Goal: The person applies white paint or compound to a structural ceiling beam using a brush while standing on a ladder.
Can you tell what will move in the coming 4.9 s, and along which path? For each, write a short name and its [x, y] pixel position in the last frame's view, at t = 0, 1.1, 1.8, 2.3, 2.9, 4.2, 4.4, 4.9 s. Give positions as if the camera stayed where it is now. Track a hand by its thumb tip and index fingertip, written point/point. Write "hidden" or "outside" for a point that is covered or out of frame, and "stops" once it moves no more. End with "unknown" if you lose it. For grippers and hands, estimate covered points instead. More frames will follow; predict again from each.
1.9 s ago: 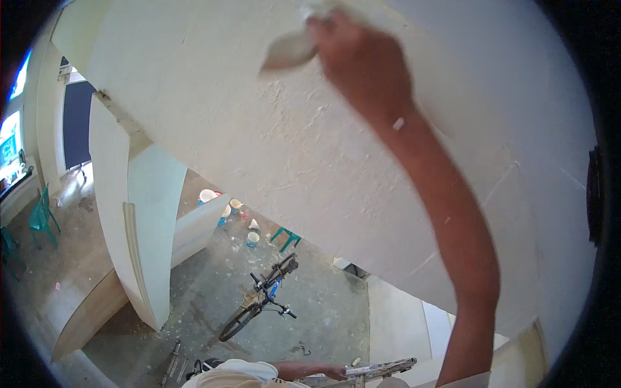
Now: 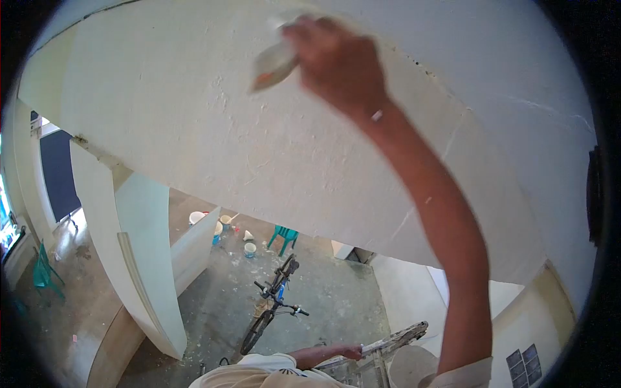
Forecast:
wide paint brush: [285, 45] [240, 289] [398, 313] [453, 355] [437, 366] [441, 374] [440, 375] [458, 359]
left hand: [361, 358]/[359, 358] [358, 356]/[362, 356] [363, 355]/[369, 352] [355, 357]/[357, 355] [356, 356]/[355, 355] [363, 353]/[367, 348] [363, 351]/[373, 340] [363, 359]/[374, 348]
right hand: [300, 46]/[297, 37] [250, 304]/[236, 289] [394, 315]/[412, 310] [454, 352]/[457, 357] [430, 366]/[435, 369] [446, 377]/[452, 380] [447, 379]/[453, 382] [450, 343]/[458, 339]

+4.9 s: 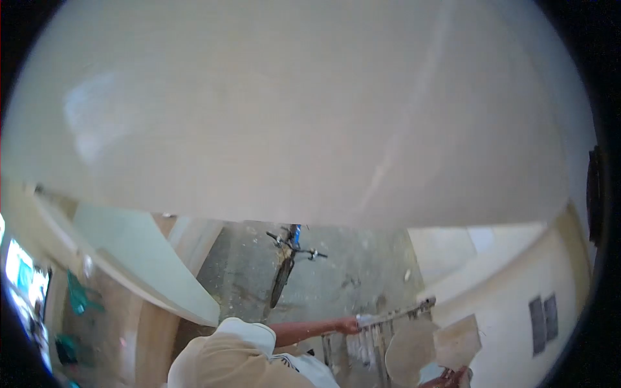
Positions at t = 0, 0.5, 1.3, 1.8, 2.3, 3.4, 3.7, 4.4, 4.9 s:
wide paint brush: [461, 357] outside [161, 189] hidden [75, 123] hidden hidden [542, 35] [465, 343]
left hand: [362, 332]/[375, 319] [362, 331]/[368, 330] [363, 331]/[372, 330] [361, 333]/[366, 331] [370, 329]/[371, 328] [370, 324]/[369, 321] [361, 320]/[361, 317] [364, 327]/[366, 323] [358, 330]/[365, 327]
right hand: [456, 335]/[466, 329] [134, 11]/outside [185, 233]/[159, 209] unknown

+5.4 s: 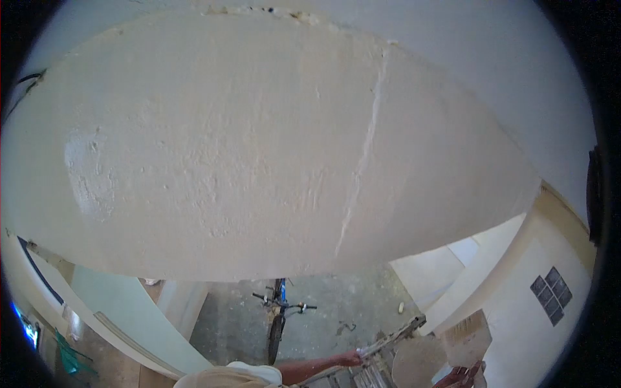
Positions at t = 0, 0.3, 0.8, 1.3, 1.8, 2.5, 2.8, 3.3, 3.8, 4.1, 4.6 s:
wide paint brush: [470, 353] [447, 331] [453, 335] [469, 371] [473, 372] [471, 353] [477, 362] hidden hidden hidden hidden
left hand: [362, 362]/[371, 354] [360, 364]/[366, 361] [362, 361]/[372, 354] [363, 361]/[372, 352] [358, 363]/[361, 360] [354, 361]/[354, 359] [352, 364]/[353, 362] [361, 364]/[364, 359] stops
right hand: [468, 366]/[478, 363] [450, 350]/[461, 339] [454, 356]/[463, 347] [459, 380]/[472, 378] [480, 376]/[482, 376] [478, 343]/[482, 349] [491, 352]/[489, 355] [419, 260]/[414, 253] [425, 265]/[418, 259] [424, 267]/[417, 262] [429, 277]/[421, 273]

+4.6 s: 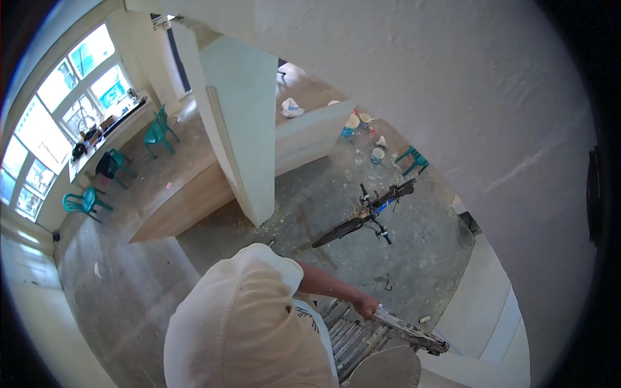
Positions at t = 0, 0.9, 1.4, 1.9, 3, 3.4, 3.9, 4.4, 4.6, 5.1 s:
wide paint brush: hidden outside outside outside [359, 383] stops
right hand: [497, 326]/[495, 314] outside outside outside outside outside outside outside outside outside

